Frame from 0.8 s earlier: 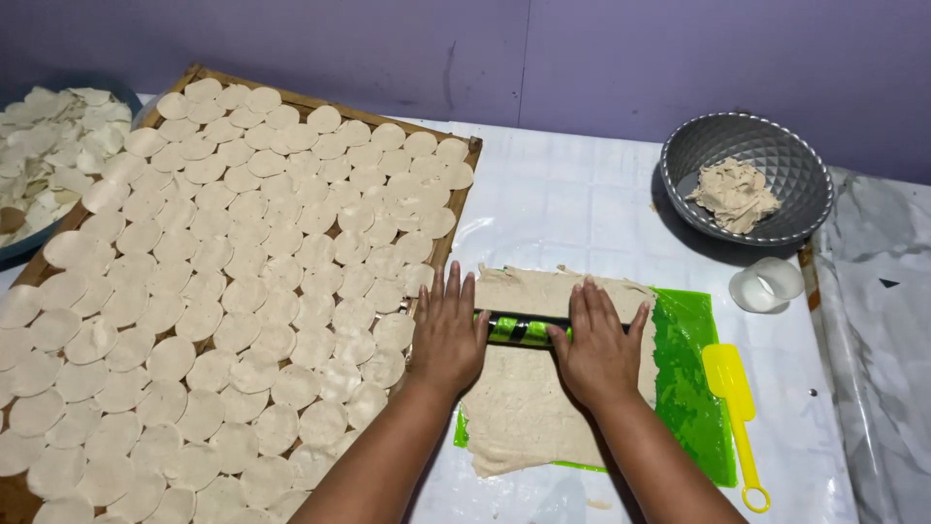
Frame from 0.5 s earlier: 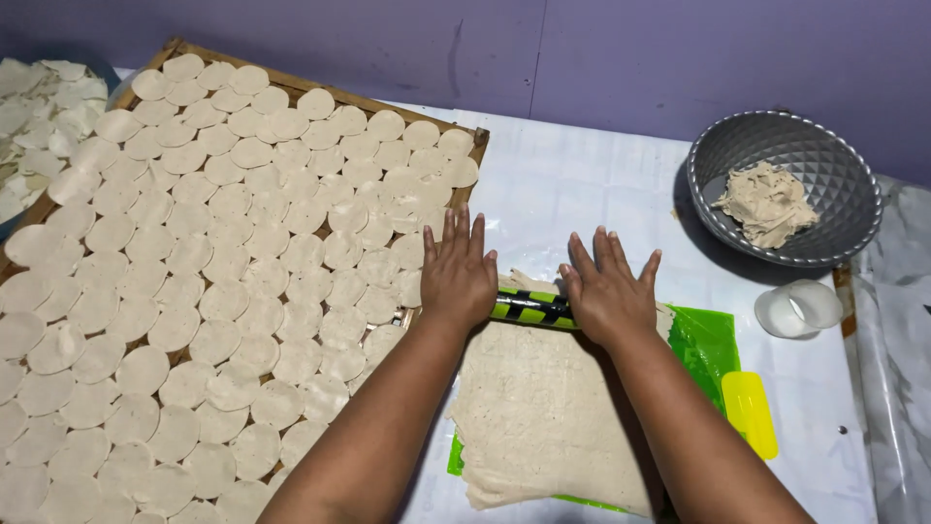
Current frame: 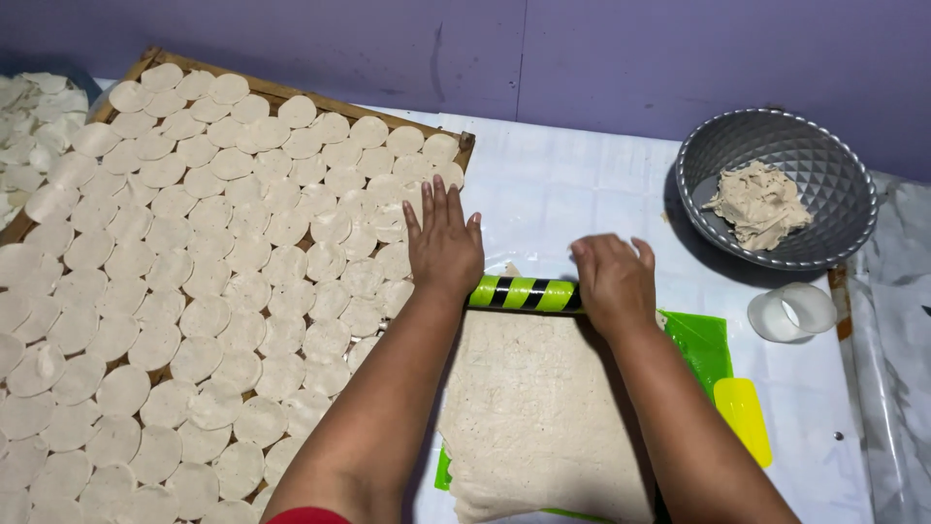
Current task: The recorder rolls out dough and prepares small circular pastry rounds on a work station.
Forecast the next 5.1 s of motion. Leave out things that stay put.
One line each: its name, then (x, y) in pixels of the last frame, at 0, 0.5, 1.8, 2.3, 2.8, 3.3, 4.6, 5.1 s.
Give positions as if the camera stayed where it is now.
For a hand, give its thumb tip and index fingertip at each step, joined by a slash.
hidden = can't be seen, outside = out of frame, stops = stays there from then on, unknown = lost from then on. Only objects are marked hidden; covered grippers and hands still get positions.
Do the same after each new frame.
green and black striped rolling pin: (529, 294) (536, 304) (581, 425) (586, 426) (584, 423) (586, 420) (589, 414) (590, 413)
yellow spatula: (748, 442) (748, 442) (762, 443) (875, 270) (797, 218) (769, 224) (766, 225) (756, 200)
left hand: (476, 217)/(448, 185) (495, 290)/(479, 247) (562, 442)/(560, 392) (583, 447)/(562, 387) (583, 444)/(559, 385) (590, 437)/(557, 378) stops
right hand: (577, 244)/(578, 245) (538, 317)/(581, 266) (783, 490)/(786, 449) (891, 274)/(888, 271) (816, 223)/(798, 209) (753, 214)/(768, 232) (754, 204)/(768, 233) (737, 225)/(759, 196)

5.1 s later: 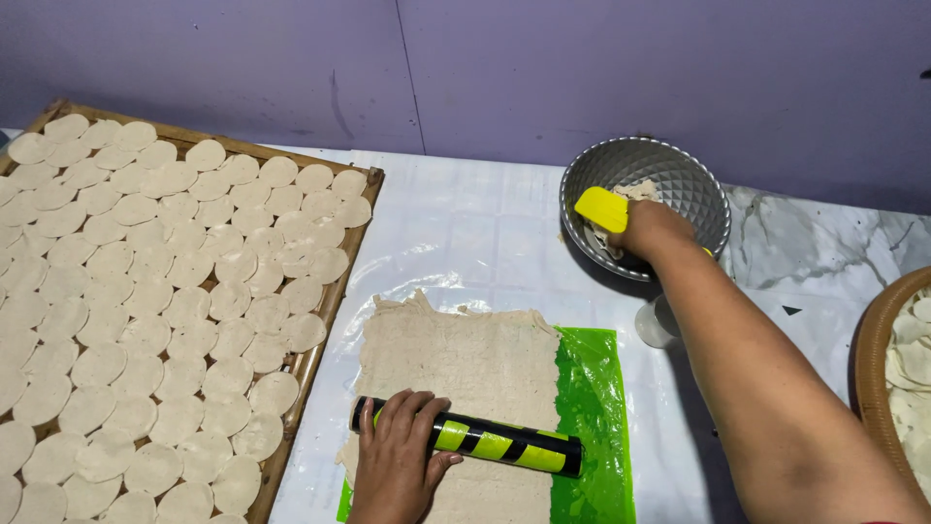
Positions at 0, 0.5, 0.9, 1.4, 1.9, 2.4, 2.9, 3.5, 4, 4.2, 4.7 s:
green and black striped rolling pin: (467, 435) (467, 440) (489, 490) (545, 512) (584, 444) (585, 430) (581, 427) (582, 426) (583, 450) (579, 466) (574, 491)
yellow spatula: (628, 221) (651, 340) (626, 424) (805, 467) (829, 487) stops
small piece of dough: hidden (605, 367) (583, 438) (593, 451) stops
left hand: (462, 457)/(443, 399) (454, 459)/(447, 411) (471, 516)/(473, 454) outside/(522, 479) (571, 474)/(574, 419) (550, 384)/(544, 357) (540, 387)/(533, 338) (541, 381)/(532, 339) (547, 375)/(514, 322) (538, 395)/(512, 340) (522, 450)/(516, 399)
right hand: (611, 245)/(631, 217) (629, 373)/(629, 338) (599, 457)/(609, 411) (808, 494)/(824, 454) (632, 489)/(644, 442) (653, 419)/(653, 399) (635, 416)/(668, 377) (638, 409)/(657, 371) (644, 377)/(657, 353) (628, 403)/(638, 363) (627, 457)/(640, 414)

